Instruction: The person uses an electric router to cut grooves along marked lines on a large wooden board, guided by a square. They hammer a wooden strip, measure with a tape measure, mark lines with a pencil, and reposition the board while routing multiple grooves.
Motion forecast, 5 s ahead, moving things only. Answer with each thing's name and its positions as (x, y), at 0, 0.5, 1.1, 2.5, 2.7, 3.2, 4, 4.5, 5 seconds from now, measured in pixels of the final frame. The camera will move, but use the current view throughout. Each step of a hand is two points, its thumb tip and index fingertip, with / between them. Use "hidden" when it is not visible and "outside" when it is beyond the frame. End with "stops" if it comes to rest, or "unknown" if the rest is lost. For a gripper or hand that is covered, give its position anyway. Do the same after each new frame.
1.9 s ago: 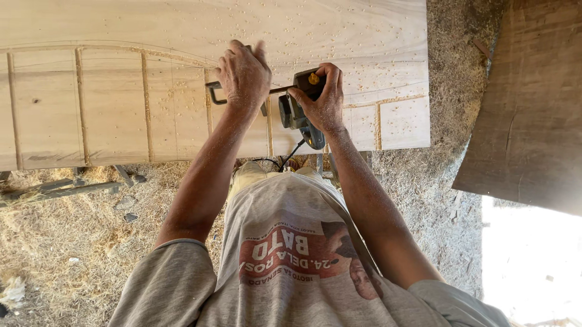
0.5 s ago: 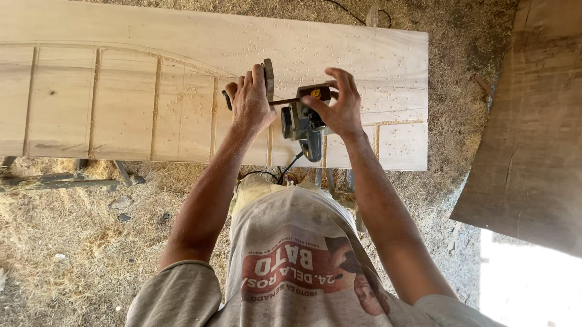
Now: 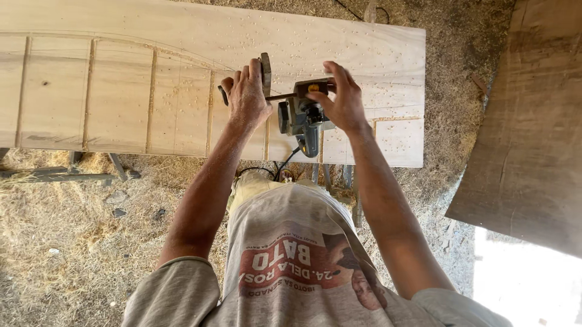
metal guide fence with rod and wooden strip: (261, 82) (260, 79) (258, 77) (285, 79) (288, 76) (294, 71) stops
left hand: (262, 102)/(255, 66) (262, 96)/(255, 63) (261, 95)/(252, 63) (289, 103)/(281, 73) (291, 102)/(284, 68) (295, 106)/(287, 66) (291, 93)/(278, 65) (289, 90)/(287, 88) (293, 95)/(291, 87)
right hand: (320, 89)/(327, 64) (312, 96)/(323, 73) (303, 86)/(315, 62) (304, 102)/(318, 70) (305, 105)/(319, 76) (302, 100)/(321, 77) (304, 101)/(327, 79) (304, 96)/(317, 81) (303, 93)/(317, 81)

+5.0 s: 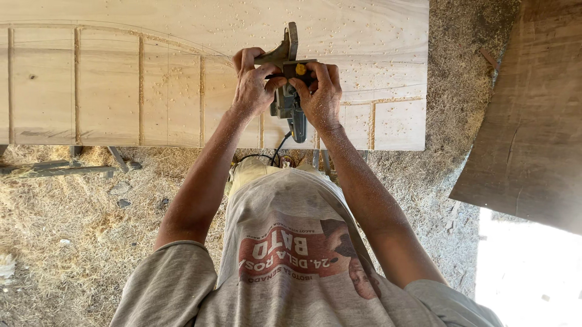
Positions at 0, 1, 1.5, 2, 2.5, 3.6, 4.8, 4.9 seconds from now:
metal guide fence with rod and wooden strip: (283, 51) (278, 50) (275, 54) stops
left hand: (282, 82)/(279, 74) (285, 80)/(282, 73) (278, 83)/(277, 81) (274, 84)/(273, 82) (276, 85)/(276, 77) (281, 90)/(275, 85) (277, 92)/(274, 82) (278, 91)/(274, 80)
right hand: (292, 80)/(306, 67) (295, 79)/(310, 67) (295, 87)/(315, 89) (294, 89)/(312, 91) (293, 89)/(313, 92) (299, 96)/(310, 97) (294, 95)/(310, 88) (294, 95)/(310, 88)

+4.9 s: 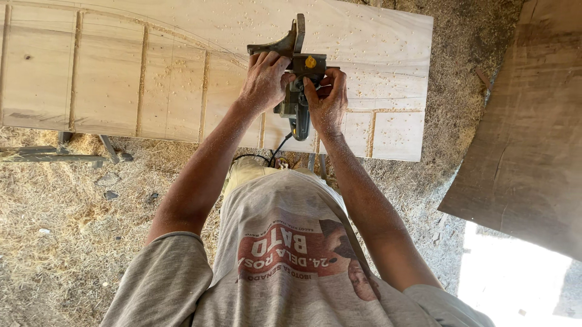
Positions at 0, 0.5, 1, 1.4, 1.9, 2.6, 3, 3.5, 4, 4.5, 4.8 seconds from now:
dark green electric router/planer: (299, 93) (301, 102) (301, 99) (304, 90) (299, 79) (272, 85) (271, 90) (315, 105) (299, 79) (285, 65) (293, 78)
metal guide fence with rod and wooden strip: (290, 42) (291, 57) (291, 55) (288, 43) (276, 28) (224, 47) (225, 53) (306, 51) (295, 24) (267, 68) (280, 94)
left hand: (290, 76)/(287, 64) (292, 93)/(287, 81) (293, 93)/(287, 78) (290, 83)/(285, 66) (283, 59)/(278, 40) (247, 69)/(236, 63) (250, 81)/(241, 75) (302, 88)/(297, 75) (285, 65)/(288, 52) (279, 95)/(281, 79) (278, 124)/(281, 114)
right hand: (307, 80)/(324, 73) (306, 97)/(325, 89) (306, 95)/(326, 87) (317, 93)/(321, 93) (298, 105)/(309, 102) (280, 120)/(286, 102) (284, 131)/(289, 112) (298, 130)/(299, 127) (267, 102)/(268, 95) (275, 86)/(278, 82) (279, 101)/(282, 93)

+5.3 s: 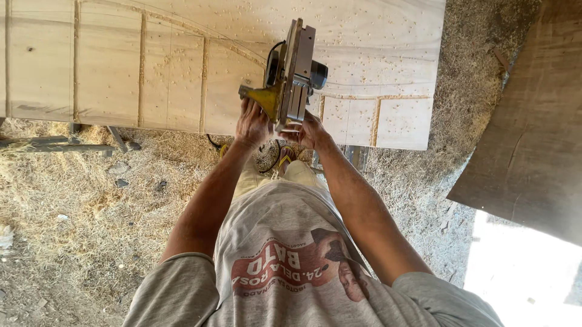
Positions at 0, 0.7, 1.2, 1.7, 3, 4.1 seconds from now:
dark green electric router/planer: (296, 73) (308, 81) (307, 93) stops
metal guide fence with rod and wooden strip: (275, 93) (304, 104) (309, 131) (317, 131) (323, 116) (323, 116)
left hand: (278, 116)/(277, 99) (296, 120)/(296, 115) (290, 161)/(299, 149) (283, 167)/(298, 146) outside outside
right hand: (295, 104)/(282, 113) (319, 115)/(307, 117) (322, 145)/(305, 147) (319, 152)/(306, 155) outside outside

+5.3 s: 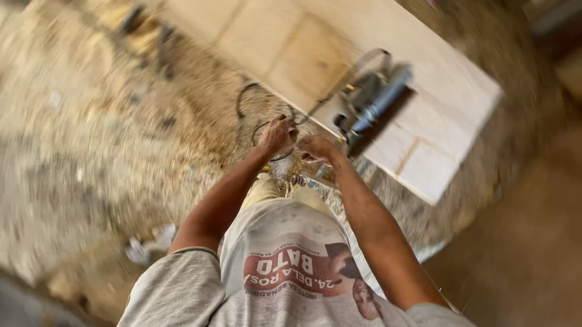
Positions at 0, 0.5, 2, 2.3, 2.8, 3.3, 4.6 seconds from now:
teal and black tape measure: outside outside outside (67, 312) (164, 222) (302, 190) (315, 132)
yellow pencil: hidden hidden hidden hidden (155, 204) (336, 197) hidden
left hand: (300, 130)/(300, 126) (210, 198)/(205, 199) outside (43, 317)/(49, 317) (160, 215)/(162, 209) (316, 194)/(313, 180) (327, 141)/(342, 127)
right hand: (292, 146)/(289, 146) (216, 212)/(217, 210) outside (18, 325)/(5, 317) (144, 204)/(150, 201) (335, 185)/(334, 189) (350, 154)/(345, 147)

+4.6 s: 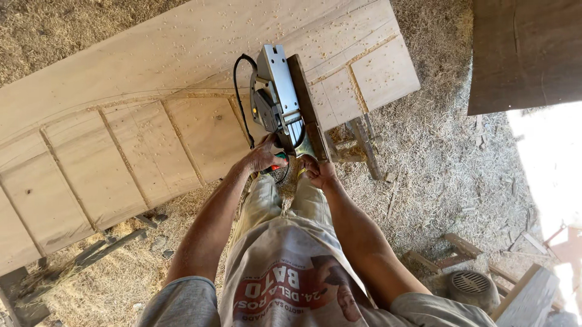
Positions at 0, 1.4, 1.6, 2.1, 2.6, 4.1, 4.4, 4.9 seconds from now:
dark green electric router/planer: (276, 98) (280, 107) (282, 108) (280, 116) (271, 109) stops
metal guide fence with rod and wooden strip: (309, 127) (269, 57) stops
teal and black tape measure: (276, 162) (254, 108) (268, 85) (271, 86) (223, 86) (225, 89) (226, 88) (227, 85)
yellow pencil: hidden (314, 81) (315, 79) (293, 74) (301, 67) (291, 64) (280, 72) (270, 91)
left hand: (289, 164)/(287, 135) (259, 112)/(255, 109) (278, 89)/(266, 79) (278, 92)/(264, 81) (240, 82)/(223, 86) (228, 85)/(222, 83) (229, 87)/(222, 81) (227, 83)/(221, 75)
right hand: (317, 145)/(307, 146) (296, 68)/(301, 78) (295, 68)/(300, 78) (277, 75)/(271, 72) (283, 60)/(284, 61) (296, 60)/(283, 65) (273, 72)/(272, 68) (263, 87)/(265, 84)

